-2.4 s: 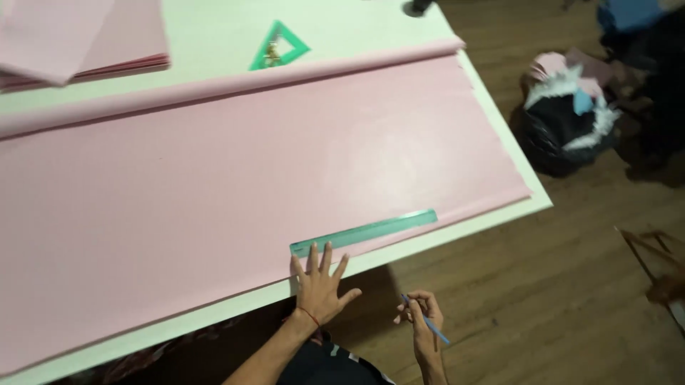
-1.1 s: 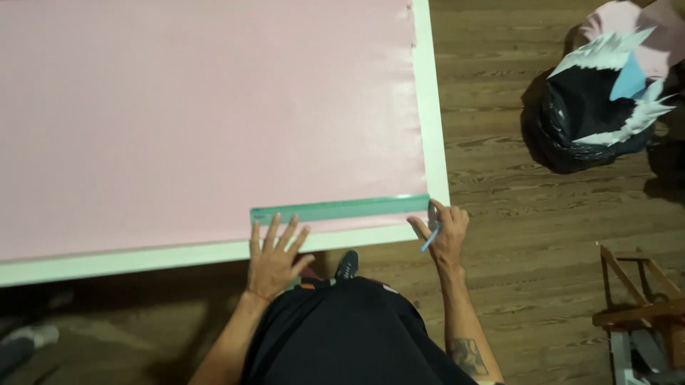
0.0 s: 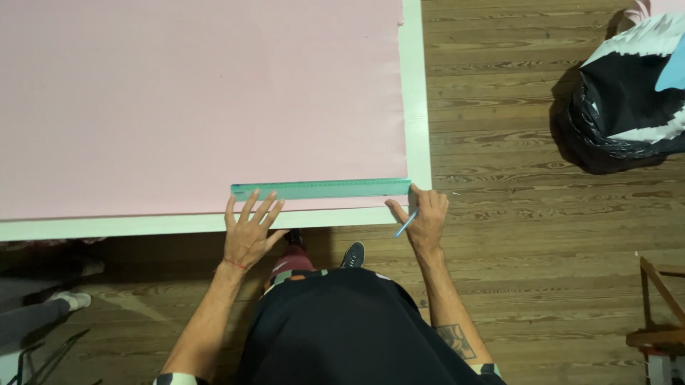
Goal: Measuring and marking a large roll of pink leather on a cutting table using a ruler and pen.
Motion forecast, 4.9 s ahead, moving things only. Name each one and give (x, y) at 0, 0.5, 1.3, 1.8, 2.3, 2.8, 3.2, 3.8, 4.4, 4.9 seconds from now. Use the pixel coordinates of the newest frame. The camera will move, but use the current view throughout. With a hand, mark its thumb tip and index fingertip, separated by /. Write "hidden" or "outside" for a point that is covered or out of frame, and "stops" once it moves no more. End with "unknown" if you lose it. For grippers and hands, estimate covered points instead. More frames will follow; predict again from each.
green plastic ruler: (321, 189) (348, 198) (340, 202) (339, 201) (340, 199) (338, 200) stops
blue ballpoint pen: (408, 221) (338, 189) (271, 192) (268, 190) (270, 186) (285, 162) (283, 162) (284, 163) (268, 181) (263, 188)
left hand: (287, 232)/(283, 201) (302, 241)/(300, 208) (301, 243)/(295, 218) (300, 243)/(294, 218) (300, 242)/(295, 216) (300, 245)/(296, 212) (302, 243)/(293, 209) (304, 244)/(293, 209) (304, 242)/(294, 211) (298, 238)/(289, 215)
right hand: (385, 204)/(413, 188) (324, 184)/(328, 180) (250, 195)/(264, 192) (248, 196)/(261, 192) (250, 189)/(260, 187) (264, 159)/(275, 162) (263, 159)/(275, 162) (263, 160)/(275, 162) (249, 186)/(260, 183) (242, 193)/(256, 189)

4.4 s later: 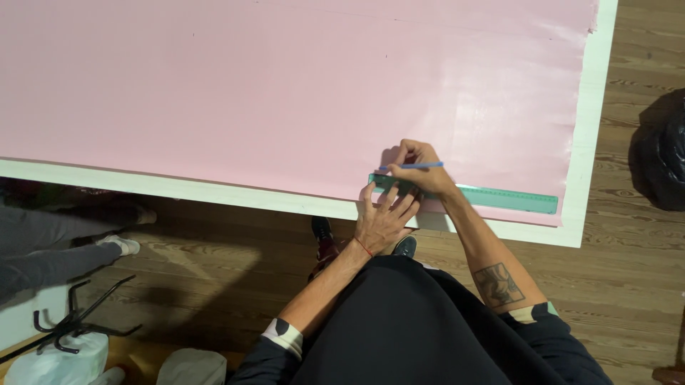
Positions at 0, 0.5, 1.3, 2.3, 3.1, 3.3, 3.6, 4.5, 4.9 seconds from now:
green plastic ruler: (463, 195) (464, 194) (464, 194) (327, 181) (377, 127) stops
blue ballpoint pen: (411, 166) (403, 172) (402, 171) (490, 213) (473, 198) stops
left hand: (416, 233)/(416, 200) (413, 228)/(412, 204) (411, 228)/(412, 206) (324, 170)/(304, 135) (377, 153)/(383, 92) stops
right hand: (390, 168)/(400, 167) (381, 174)/(396, 172) (380, 175)/(394, 173) (471, 197)/(480, 208) (457, 187)/(463, 194) stops

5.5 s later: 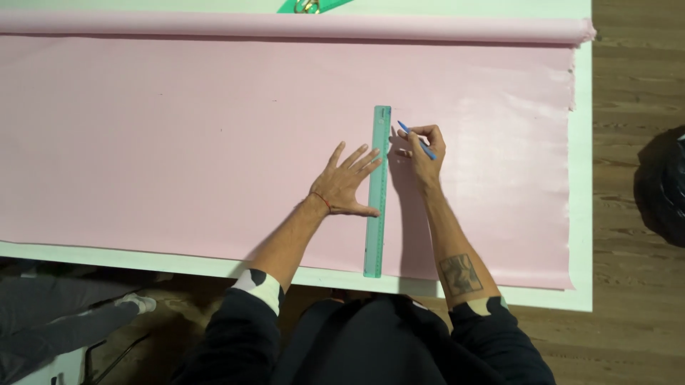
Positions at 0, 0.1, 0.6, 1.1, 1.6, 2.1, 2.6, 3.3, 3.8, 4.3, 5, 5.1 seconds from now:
green plastic ruler: (378, 191) (377, 192) (376, 189) (378, 188) (353, 200) (316, 242) (316, 242) (316, 241) (328, 245) (342, 233) stops
blue ballpoint pen: (416, 140) (409, 131) (403, 126) (404, 296) (452, 294) (422, 275) (422, 273) (421, 276) (419, 270) (281, 215) stops
left hand: (379, 219)/(378, 159) (378, 218)/(378, 159) (375, 218)/(377, 160) (381, 219)/(380, 157) (354, 225)/(341, 173) (307, 271)/(287, 244) (304, 273)/(288, 246) (301, 272)/(285, 244) (298, 294)/(286, 245) (297, 293)/(297, 250) (291, 278)/(299, 250) (291, 275)/(299, 250)
right hand: (413, 133)/(414, 133) (406, 124)/(407, 124) (398, 119)/(400, 120) (395, 288)/(399, 284) (442, 280)/(437, 270) (404, 268)/(405, 255) (403, 264)/(404, 247) (403, 264)/(403, 247) (407, 250)/(405, 232) (261, 222)/(271, 218) stops

